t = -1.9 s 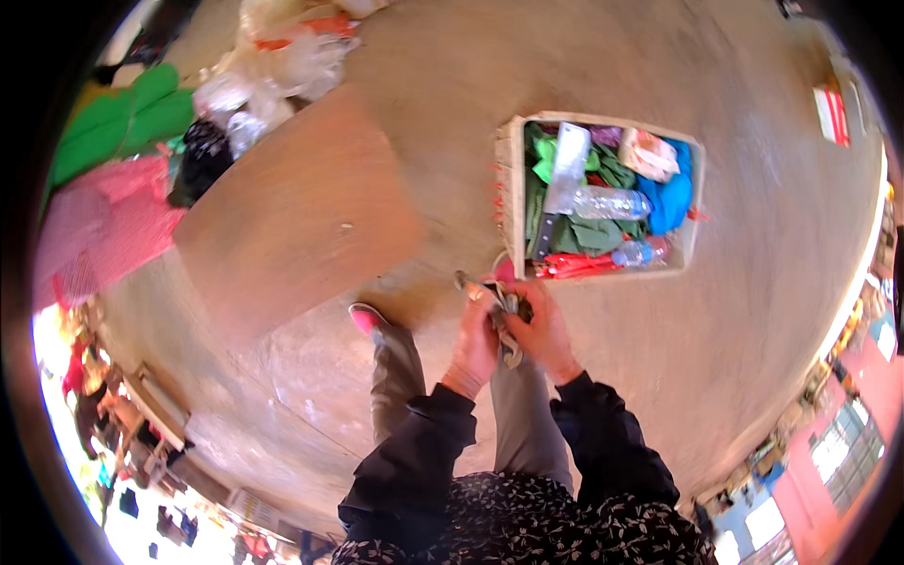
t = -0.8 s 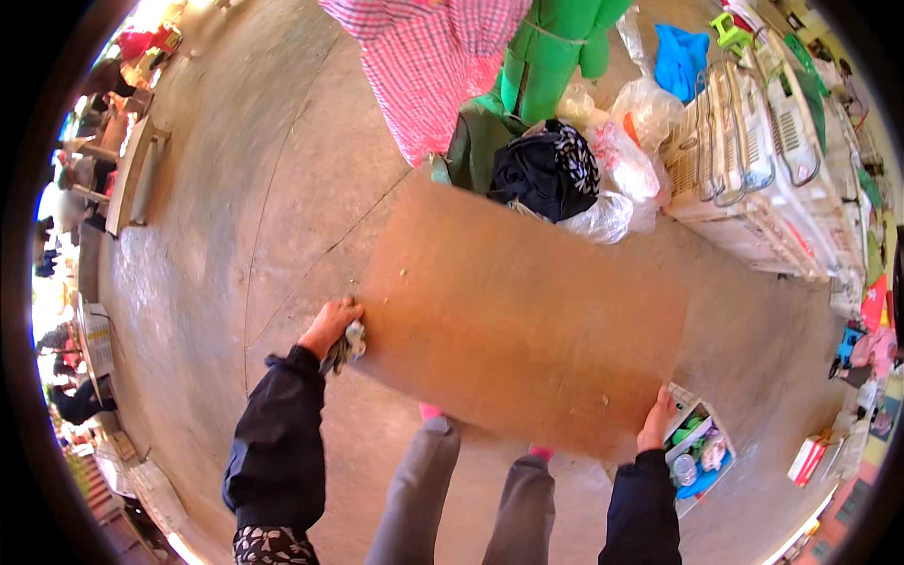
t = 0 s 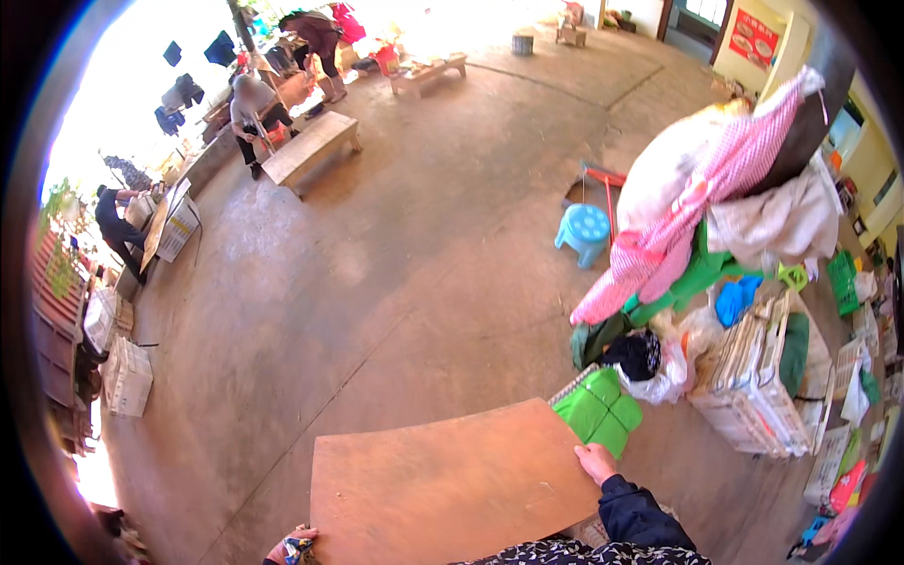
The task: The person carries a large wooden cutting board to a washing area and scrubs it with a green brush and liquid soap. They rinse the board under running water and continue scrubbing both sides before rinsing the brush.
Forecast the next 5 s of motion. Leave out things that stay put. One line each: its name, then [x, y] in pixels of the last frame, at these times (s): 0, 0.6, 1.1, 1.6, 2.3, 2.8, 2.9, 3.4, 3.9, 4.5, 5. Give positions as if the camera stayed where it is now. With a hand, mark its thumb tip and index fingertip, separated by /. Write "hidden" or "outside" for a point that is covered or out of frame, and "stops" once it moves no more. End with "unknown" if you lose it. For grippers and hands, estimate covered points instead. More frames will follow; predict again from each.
large wooden cutting board: [446, 487] [419, 282] [421, 129] [460, 84] [511, 53] [562, 41] [572, 41] [589, 19] [628, 21] [648, 23] [661, 30]
crumpled blue and white rag: [298, 548] [270, 378] [291, 194] [369, 97] [462, 44] [526, 23] [538, 24] [552, 11] [597, 7] hidden hidden
left hand: [309, 534]/[312, 536] [292, 355]/[296, 353] [306, 184]/[306, 190] [379, 95]/[382, 97] [469, 45]/[472, 45] [531, 25]/[533, 23] [544, 25]/[546, 25] [554, 12]/[556, 13] [607, 11]/[609, 11] [682, 13]/[683, 13] [693, 26]/[694, 27]
right hand: [577, 448]/[584, 454] [566, 287]/[572, 300] [519, 167]/[524, 178] [549, 140]/[547, 146] [592, 88]/[592, 91] [625, 80]/[626, 83] [633, 82]/[634, 85] [632, 50]/[632, 50] [655, 50]/[654, 52] [660, 41]/[659, 43] [658, 36]/[656, 39]

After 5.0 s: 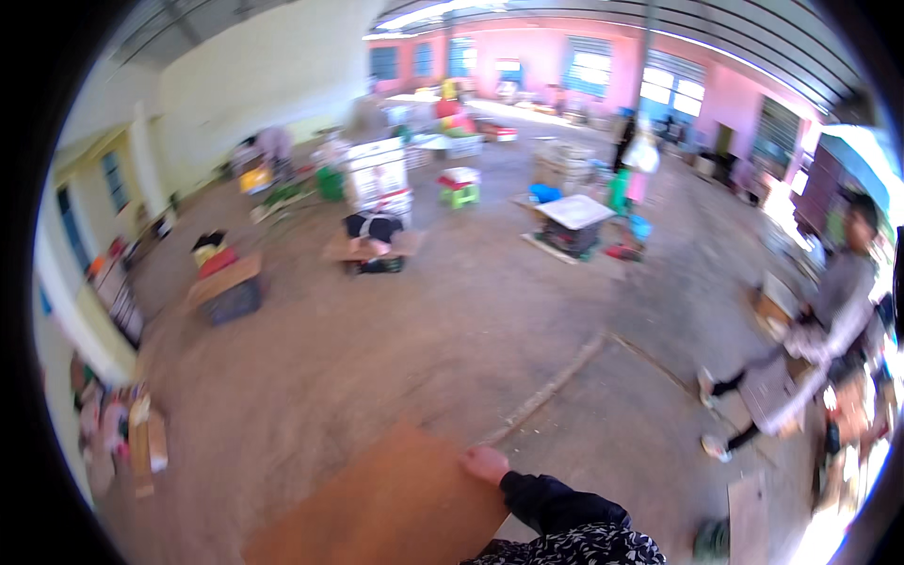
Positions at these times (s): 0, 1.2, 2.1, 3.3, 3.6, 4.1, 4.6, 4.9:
large wooden cutting board: [388, 511] outside outside hidden hidden hidden hidden hidden
left hand: [164, 416]/[160, 412] outside unknown

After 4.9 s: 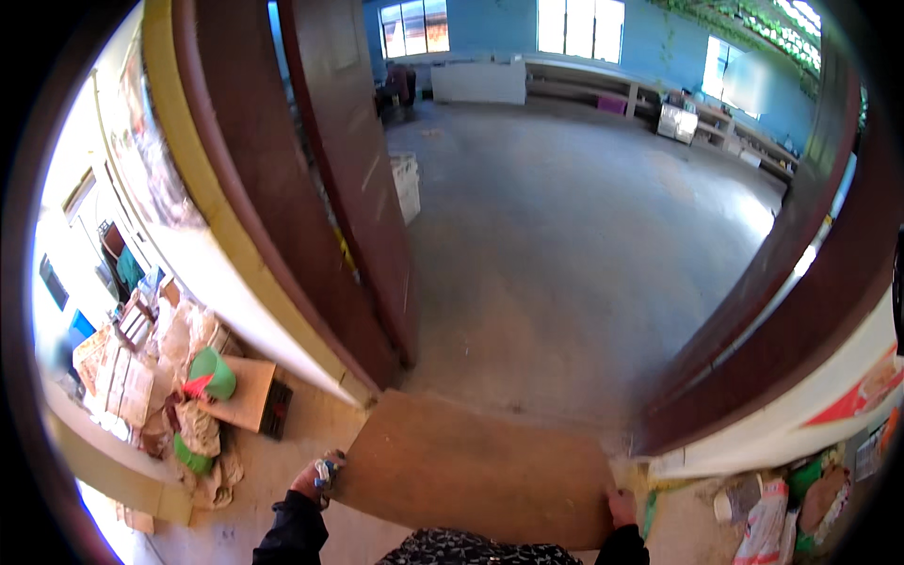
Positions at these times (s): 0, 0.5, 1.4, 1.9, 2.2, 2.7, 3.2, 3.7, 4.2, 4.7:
large wooden cutting board: [473, 473] [533, 312] [531, 188] [543, 154] [533, 145] [531, 134] [529, 117] [506, 107] [503, 100] [491, 88]
crumpled blue and white rag: [325, 473] [433, 302] [469, 180] [498, 144] [490, 142] [493, 120] [501, 103] [482, 96] [480, 93] [473, 88]
left hand: [336, 475]/[341, 466] [445, 295]/[443, 299] [473, 176]/[474, 181] [497, 141]/[499, 144] [491, 142]/[491, 141] [494, 119]/[496, 120] [502, 102]/[503, 104] [482, 95]/[481, 97] [481, 91]/[482, 94] [471, 88]/[472, 90]
right hand: [607, 491]/[610, 496] [646, 356]/[648, 366] [603, 210]/[605, 210] [605, 170]/[605, 174] [588, 154]/[588, 154] [590, 152]/[589, 148] [578, 130]/[577, 128] [543, 115]/[545, 117] [541, 106]/[544, 108] [515, 87]/[516, 88]

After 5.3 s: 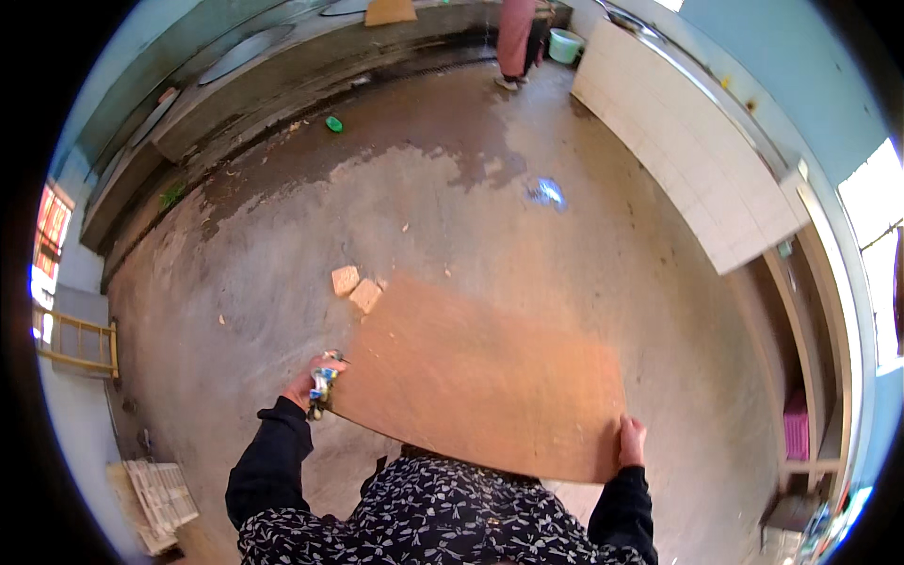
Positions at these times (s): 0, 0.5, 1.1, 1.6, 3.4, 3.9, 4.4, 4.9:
large wooden cutting board: [477, 384] [533, 251] [505, 119] [514, 64] [478, 32] [470, 30] [483, 29] [485, 47]
crumpled blue and white rag: [322, 383] [394, 284] [402, 122] [392, 82] [448, 42] [445, 40] hidden hidden
left hand: [332, 369]/[334, 362] [409, 258]/[408, 260] [416, 98]/[414, 105] [394, 72]/[403, 75] [447, 34]/[451, 37] [447, 35]/[448, 37] [448, 43]/[448, 43] [431, 47]/[430, 48]
right hand: [625, 417]/[618, 426] [650, 263]/[648, 270] [613, 145]/[610, 150] [588, 59]/[582, 63] [493, 24]/[493, 25] [477, 21]/[480, 23] [487, 23]/[490, 25] [483, 52]/[483, 54]

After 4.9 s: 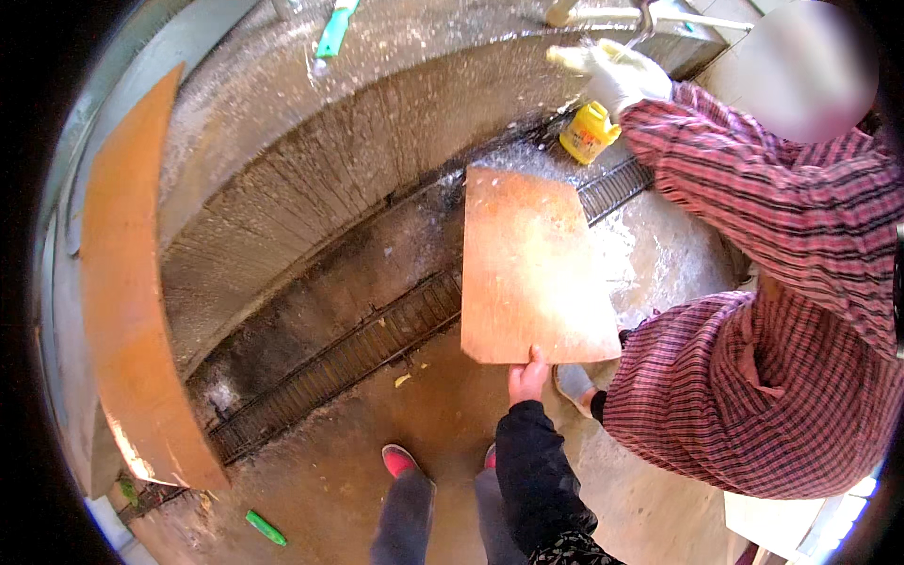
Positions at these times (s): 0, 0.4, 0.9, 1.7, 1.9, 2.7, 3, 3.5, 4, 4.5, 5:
large wooden cutting board: [534, 268] [520, 276] [508, 278] stops
crumpled blue and white rag: hidden hidden hidden [457, 450] [489, 278] [490, 246] stops
left hand: outside outside outside [418, 523]/[454, 505] [493, 410]/[519, 385] outside outside outside outside outside outside
right hand: [533, 345]/[529, 335] [504, 365]/[491, 363] [485, 373]/[475, 387] outside/[573, 557] [600, 560]/[596, 552] outside outside outside [563, 551]/[564, 542] outside/[574, 564] outside

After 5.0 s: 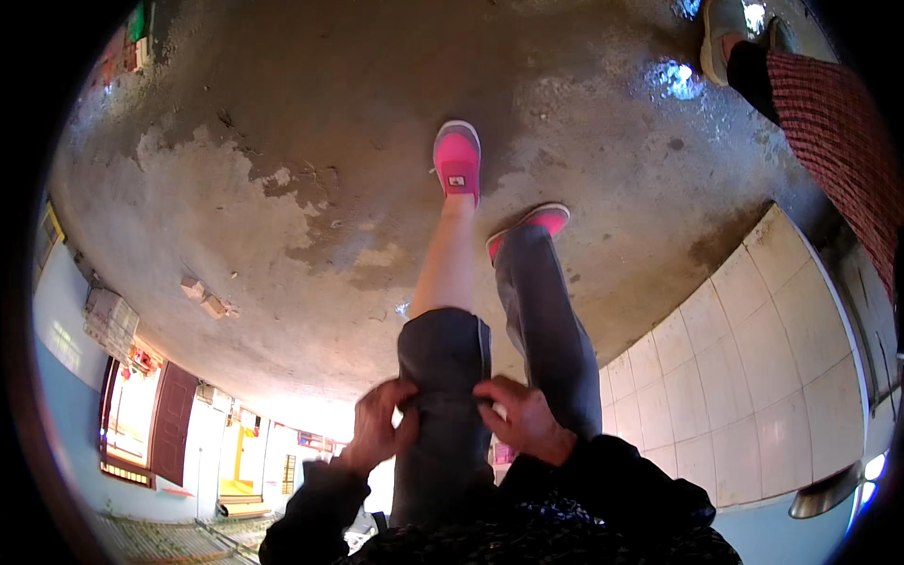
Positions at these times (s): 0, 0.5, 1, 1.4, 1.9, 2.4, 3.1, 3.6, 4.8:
left hand: [405, 405]/[407, 382] [480, 256]/[494, 227] [524, 292]/[523, 283] [516, 312]/[513, 302] [496, 364]/[503, 331] [438, 347]/[432, 351] [458, 409]/[443, 389] [494, 447]/[458, 430] [855, 387]/[823, 407]
right hand: [487, 404]/[480, 385] [543, 237]/[556, 221] [542, 292]/[540, 286] [544, 322]/[546, 316] [584, 411]/[588, 391] [601, 428]/[608, 403] [609, 464]/[616, 449] [651, 465]/[650, 454] [884, 261]/[880, 233]

